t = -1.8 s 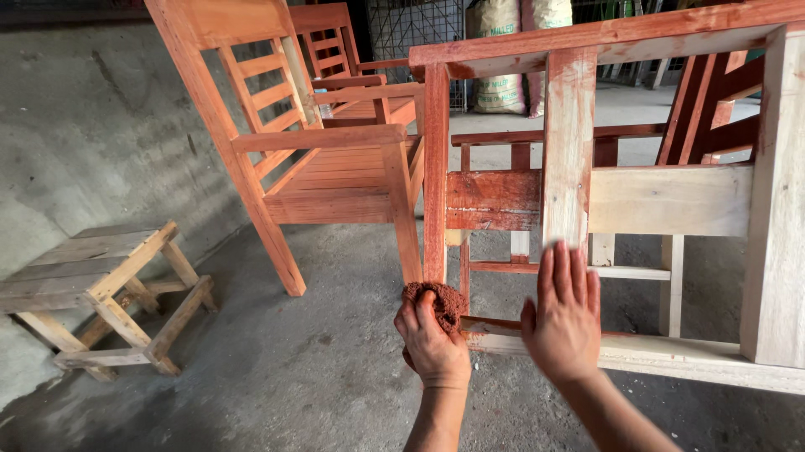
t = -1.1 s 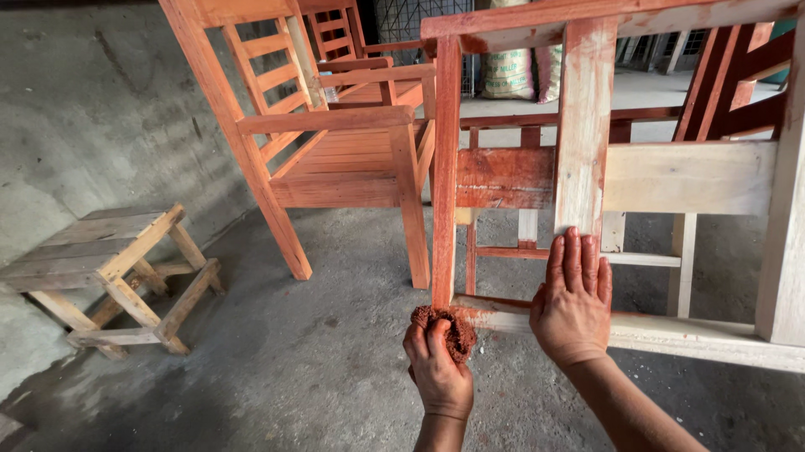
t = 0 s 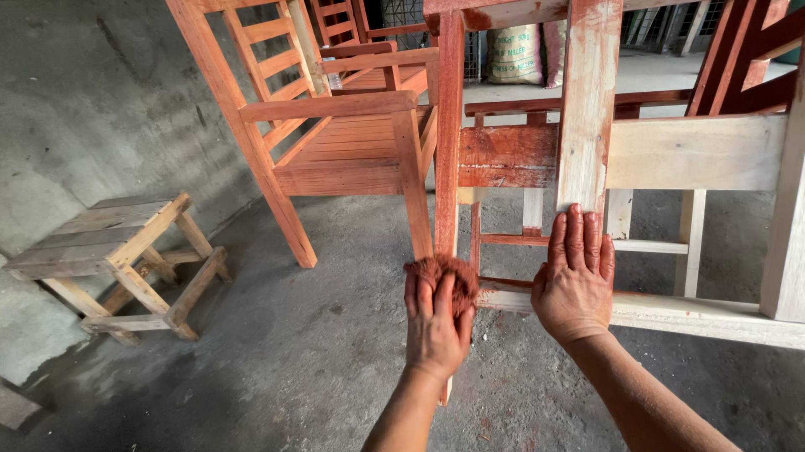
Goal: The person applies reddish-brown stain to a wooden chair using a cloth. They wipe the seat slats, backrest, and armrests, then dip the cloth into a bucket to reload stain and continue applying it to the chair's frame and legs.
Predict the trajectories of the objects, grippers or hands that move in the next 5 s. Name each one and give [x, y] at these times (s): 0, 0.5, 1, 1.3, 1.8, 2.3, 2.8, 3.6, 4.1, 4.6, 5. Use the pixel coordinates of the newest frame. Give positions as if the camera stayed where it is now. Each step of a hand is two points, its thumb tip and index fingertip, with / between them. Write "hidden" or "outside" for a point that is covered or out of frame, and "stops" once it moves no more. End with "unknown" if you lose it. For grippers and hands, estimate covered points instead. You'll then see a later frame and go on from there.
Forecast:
stain-soaked reddish-brown cloth: [445, 280] [448, 368] [449, 336] [443, 334] [438, 333] [440, 360] [441, 331] [435, 421] [441, 341] [482, 344] [450, 257]
left hand: [469, 299]/[449, 265] [475, 388]/[462, 349] [472, 360]/[465, 327] [447, 350]/[456, 312] [431, 366]/[454, 320] [460, 381]/[454, 351] [473, 346]/[464, 327] [480, 439]/[468, 426] [483, 365]/[466, 349] [469, 339]/[478, 325] [482, 314]/[464, 260]

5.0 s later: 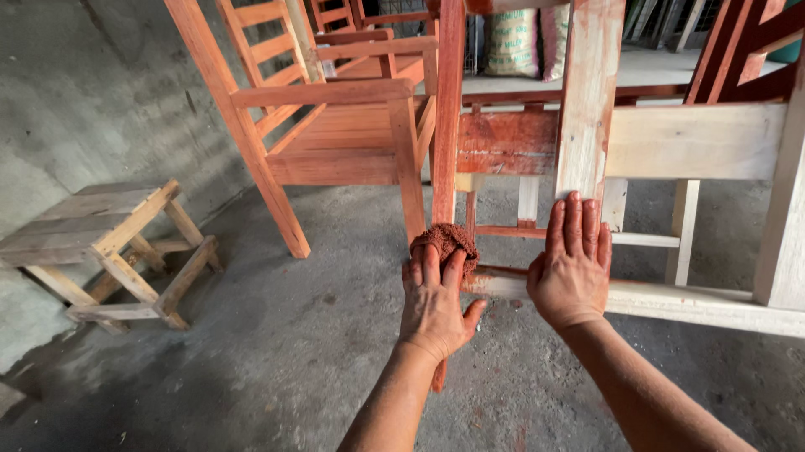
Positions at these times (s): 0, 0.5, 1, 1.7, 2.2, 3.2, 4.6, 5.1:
stain-soaked reddish-brown cloth: [445, 249] [453, 360] [456, 208] [440, 222] [433, 248] [437, 270] [433, 272] [496, 251]
partly stained wooden armchair: [639, 143] [639, 143] [641, 157] [640, 155] [638, 155] [639, 169] [639, 161] [639, 156]
left hand: [476, 305]/[459, 251] [456, 379]/[463, 358] [461, 235]/[459, 200] [481, 239]/[466, 216] [478, 249]/[467, 240] [483, 285]/[476, 273] [479, 283]/[473, 272] [495, 253]/[505, 237]
right hand: [545, 257]/[565, 200] [544, 256]/[566, 199] [541, 270]/[563, 215] [538, 271]/[558, 214] [538, 269]/[558, 213] [537, 285]/[558, 231] [539, 275]/[558, 219] [548, 255]/[553, 216]

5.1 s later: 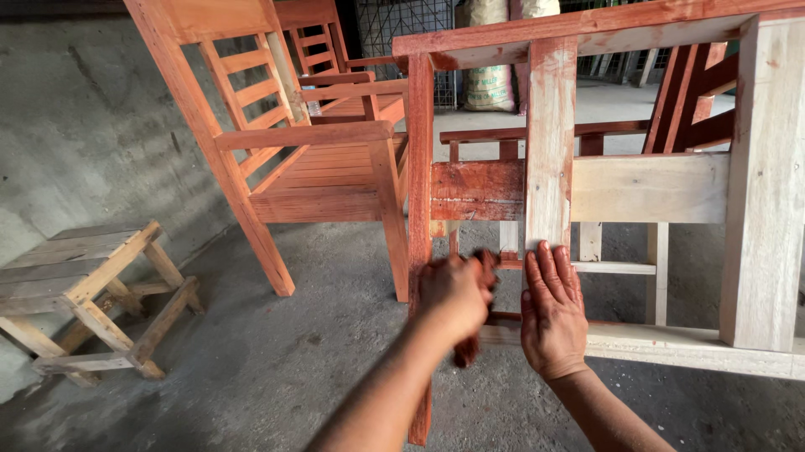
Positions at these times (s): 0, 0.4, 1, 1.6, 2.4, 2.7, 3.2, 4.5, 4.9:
stain-soaked reddish-brown cloth: [478, 286] [471, 307] [493, 313] [470, 309] [456, 296] [503, 301] [482, 315] [423, 313] [424, 393]
left hand: [476, 288]/[486, 271] [484, 304]/[494, 294] [484, 324]/[509, 322] [487, 309]/[489, 305] [462, 339]/[461, 302] [525, 336]/[510, 300] [493, 356]/[495, 317] [440, 349]/[426, 310] [429, 374]/[416, 356]

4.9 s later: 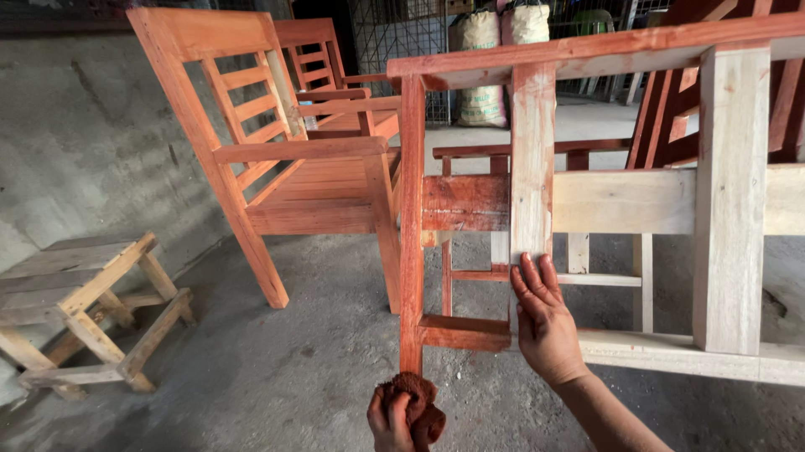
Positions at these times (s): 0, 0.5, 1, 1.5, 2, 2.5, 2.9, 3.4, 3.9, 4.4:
stain-soaked reddish-brown cloth: [416, 404] [422, 223] [477, 247] [512, 191] [496, 121] [510, 151] [511, 201] [513, 288] [506, 293] [510, 308]
partly stained wooden armchair: [589, 202] [589, 211] [591, 232] [590, 245] [591, 234] [587, 227] [589, 215] [586, 217] [588, 209] [584, 200]
left hand: [421, 385]/[409, 367] [426, 229]/[410, 203] [476, 281]/[488, 259] [523, 198]/[494, 170] [481, 84]/[482, 96] [519, 151]/[506, 143] [514, 194]/[509, 193] [510, 288]/[502, 264] [501, 280]/[479, 273] [505, 293]/[495, 294]
right hand: [528, 306]/[510, 268] [525, 315]/[509, 276] [515, 339]/[500, 302] [501, 348]/[493, 313] [493, 332]/[484, 302] [505, 334]/[494, 297] [537, 307]/[549, 267] [543, 307]/[554, 269] [543, 297]/[548, 259] [543, 286]/[552, 249]

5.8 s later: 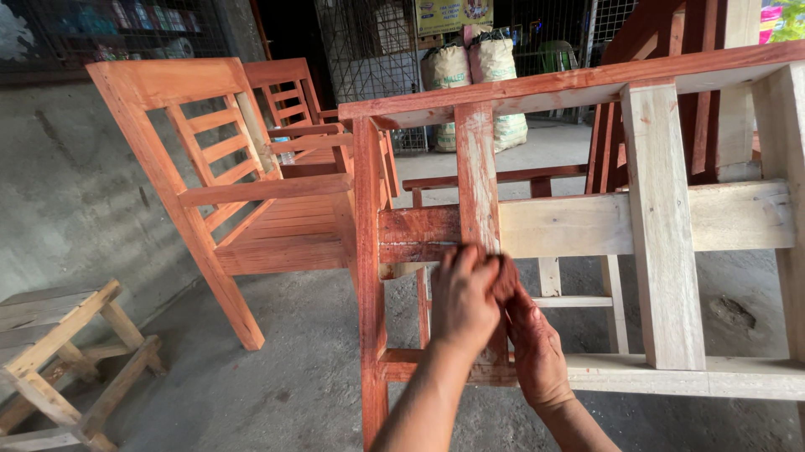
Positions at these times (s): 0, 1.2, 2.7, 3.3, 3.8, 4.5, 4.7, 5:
stain-soaked reddish-brown cloth: [494, 276] [488, 375] [479, 204] [482, 209] [490, 248] [499, 311] [497, 195] [494, 177]
partly stained wooden armchair: [545, 227] [549, 244] [562, 279] [564, 288] [563, 284] stops
left hand: [489, 282]/[495, 258] [489, 407]/[491, 375] [484, 213]/[471, 199] [484, 219]/[460, 198] [489, 266]/[497, 234] [496, 327]/[500, 296] [494, 204]/[500, 176] [493, 194]/[496, 168]
right hand: [534, 308]/[512, 283] [507, 391]/[502, 344] [521, 327]/[528, 250] [521, 337]/[528, 260] [520, 330]/[527, 254] [520, 325]/[528, 251] [522, 337]/[530, 260] [523, 331]/[531, 253]

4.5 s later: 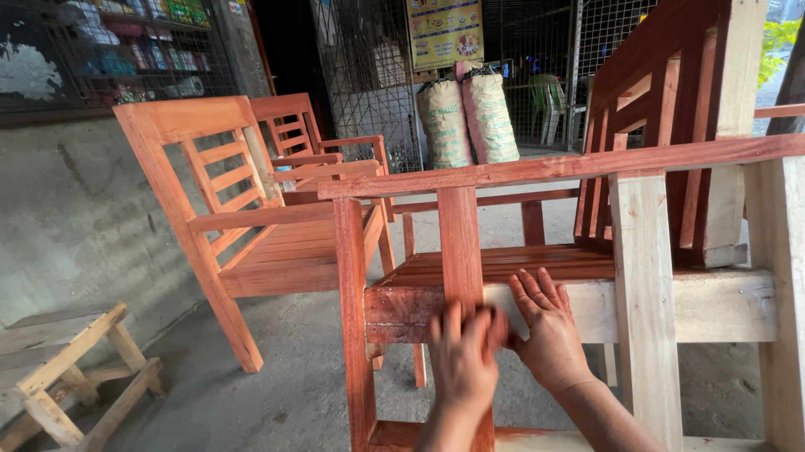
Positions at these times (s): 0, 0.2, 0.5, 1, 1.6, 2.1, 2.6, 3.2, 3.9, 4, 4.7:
stain-soaked reddish-brown cloth: [484, 326] [480, 220] [477, 204] [482, 384] [488, 347] [477, 200] [481, 274] outside [340, 434] [342, 435] [333, 440]
partly stained wooden armchair: [545, 298] [546, 302] [545, 297] [545, 289] [546, 302] [548, 303] [567, 331] [627, 432] [616, 413] stops
left hand: [482, 341]/[485, 312] [477, 227]/[481, 202] [476, 219]/[478, 196] [495, 403]/[497, 369] [491, 361]/[492, 334] [474, 214]/[472, 182] [489, 294]/[484, 263] outside outside/[327, 402] outside/[336, 407] outside/[316, 376]
right hand: [506, 340]/[511, 271] [508, 351]/[513, 279] [509, 346]/[513, 272] [508, 335]/[515, 263] [512, 346]/[515, 274] [511, 351]/[514, 280] [563, 245]/[584, 191] [578, 401]/[580, 347] [610, 412]/[612, 357] [643, 413]/[650, 359] [774, 425]/[769, 372]

